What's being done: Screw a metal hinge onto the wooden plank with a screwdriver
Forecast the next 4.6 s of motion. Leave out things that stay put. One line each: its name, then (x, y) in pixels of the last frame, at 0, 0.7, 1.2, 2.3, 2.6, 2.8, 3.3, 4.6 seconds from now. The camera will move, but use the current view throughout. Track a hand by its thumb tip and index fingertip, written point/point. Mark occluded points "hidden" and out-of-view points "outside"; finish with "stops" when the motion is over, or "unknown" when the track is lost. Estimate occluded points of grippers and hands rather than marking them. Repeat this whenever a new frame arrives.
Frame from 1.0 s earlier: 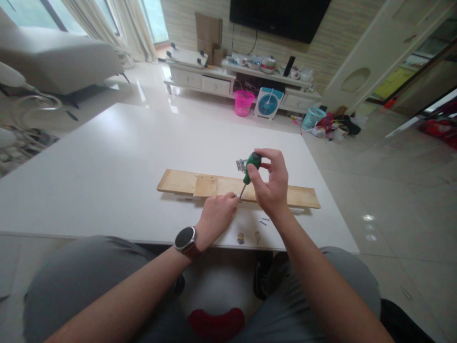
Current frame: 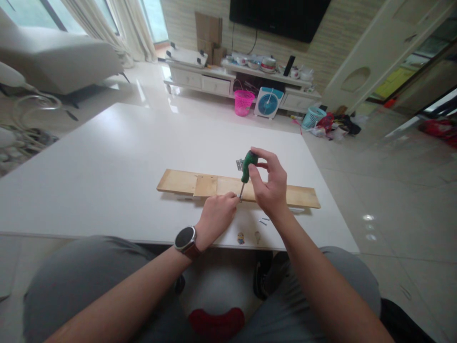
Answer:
green-handled screwdriver: (248, 169) (252, 171) (266, 163) (292, 203) (294, 203) (299, 199) (302, 192) (270, 185)
small metal screw: hidden hidden (276, 219) (276, 219) (276, 219) (278, 219) (269, 212) (248, 213)
left hand: (233, 204)/(237, 205) (232, 205)/(236, 206) (232, 204)/(236, 206) (248, 229)/(242, 233) (248, 228)/(242, 232) (248, 225)/(243, 229) (251, 219)/(253, 212) (252, 218)/(250, 224)
right hand: (252, 167)/(249, 152) (249, 165)/(254, 156) (270, 156)/(282, 142) (290, 202)/(286, 193) (292, 200)/(289, 192) (299, 195)/(297, 187) (308, 186)/(310, 176) (266, 191)/(272, 169)

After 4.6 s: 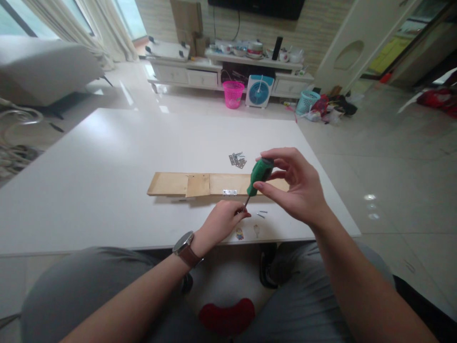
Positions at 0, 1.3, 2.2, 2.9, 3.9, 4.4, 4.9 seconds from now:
green-handled screwdriver: (258, 178) (254, 172) (251, 174) (251, 174) (250, 173) (242, 158) (232, 159)
small metal screw: (244, 208) (246, 200) (248, 199) (249, 199) (248, 198) (227, 194) (221, 196)
left hand: (248, 213)/(247, 218) (219, 194)/(223, 198) (219, 193)/(222, 199) (219, 194)/(223, 198) (220, 193)/(222, 199) (219, 194)/(222, 199) (218, 193)/(222, 191)
right hand: (255, 184)/(259, 160) (252, 180)/(250, 154) (250, 181)/(241, 159) (250, 182)/(241, 161) (250, 182)/(241, 159) (242, 164)/(249, 129) (232, 166)/(233, 136)

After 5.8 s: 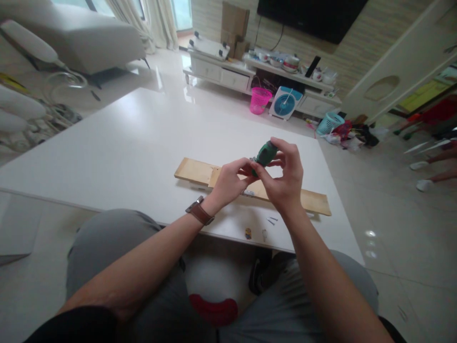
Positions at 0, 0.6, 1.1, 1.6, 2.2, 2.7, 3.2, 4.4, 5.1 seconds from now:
left hand: (259, 175)/(256, 173) (259, 178)/(257, 172) (259, 179)/(257, 173) (255, 181)/(256, 175) (255, 181)/(255, 183) stops
right hand: (256, 164)/(268, 140) (259, 161)/(269, 141) (260, 159)/(270, 143) (260, 158)/(269, 145) (260, 158)/(270, 144) (262, 157)/(269, 143) (267, 156)/(267, 140) stops

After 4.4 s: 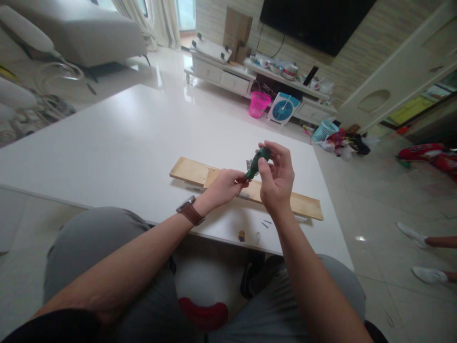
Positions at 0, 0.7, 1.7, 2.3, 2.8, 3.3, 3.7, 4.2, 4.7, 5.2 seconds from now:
left hand: (247, 184)/(247, 189) (248, 183)/(248, 188) (248, 187)/(248, 190) (247, 186)/(247, 189) (248, 186)/(248, 188) (251, 187)/(251, 178) (250, 179)/(255, 177) (254, 180)/(253, 173) stops
right hand: (261, 161)/(263, 145) (263, 160)/(261, 145) (251, 161)/(261, 153) (254, 161)/(260, 153) (250, 162)/(261, 150) (250, 162)/(260, 150) (258, 162)/(258, 148) (255, 163)/(258, 150) (247, 162)/(259, 155) (250, 162)/(258, 150)

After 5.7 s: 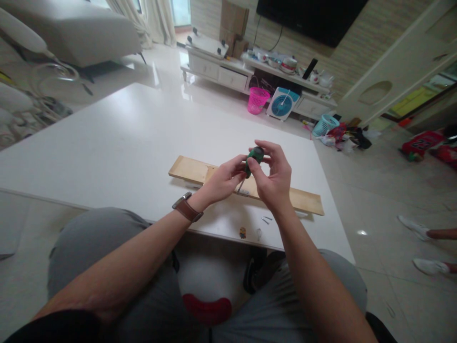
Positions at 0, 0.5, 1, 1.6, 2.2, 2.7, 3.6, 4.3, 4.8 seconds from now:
green-handled screwdriver: (252, 162) (250, 160) (251, 163) (252, 163) (251, 163) (253, 163) (311, 183) (301, 193) (288, 195)
left hand: (253, 175)/(256, 166) (251, 175)/(255, 163) (252, 177)/(253, 161) (252, 178)/(255, 170) (250, 175)/(254, 171) (248, 177)/(255, 171) (221, 190)/(226, 174) (234, 196)/(242, 179) (237, 194)/(243, 179)
right hand: (250, 160)/(254, 145) (254, 158)/(255, 141) (252, 160)/(254, 146) (255, 159)/(252, 145) (256, 158)/(251, 144) (247, 161)/(253, 145) (309, 168)/(307, 159) (292, 186)/(296, 183) (279, 189)/(284, 188)

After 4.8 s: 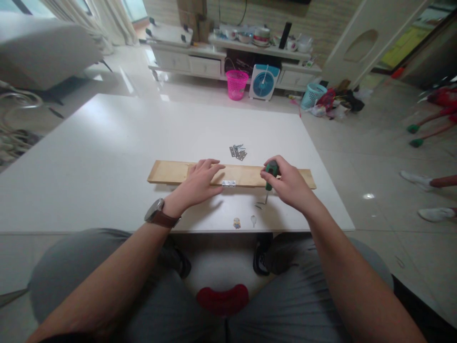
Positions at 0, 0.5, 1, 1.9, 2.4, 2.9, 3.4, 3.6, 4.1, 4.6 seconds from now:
green-handled screwdriver: (271, 176) (276, 166) (278, 161) (278, 160) (279, 161) (279, 159) (278, 157) (281, 157) (285, 157) (291, 156)
small square wooden block: (196, 173) (196, 173) (196, 173) (196, 173) (196, 173) (196, 173) (196, 173) (196, 173) (196, 173) (208, 178)
small metal screw: (261, 203) (257, 194) (243, 194) (239, 196) (242, 195) (243, 196) (242, 193) (243, 195) (246, 198) (249, 197)
left hand: (222, 187)/(226, 170) (226, 185)/(231, 183) (247, 203)/(250, 200) (245, 198)/(247, 204) (247, 199)/(250, 205) (249, 200)/(251, 205) (249, 202)/(248, 196) (238, 202)/(237, 197) (199, 175)/(198, 185) (215, 184)/(206, 182)
right hand: (260, 172)/(265, 170) (265, 162)/(273, 155) (280, 147)/(285, 142) (280, 145)/(287, 141) (280, 143)/(288, 139) (283, 142)/(287, 138) (277, 142)/(285, 136) (281, 140)/(289, 134) (288, 136)/(293, 133) (294, 134)/(300, 131)

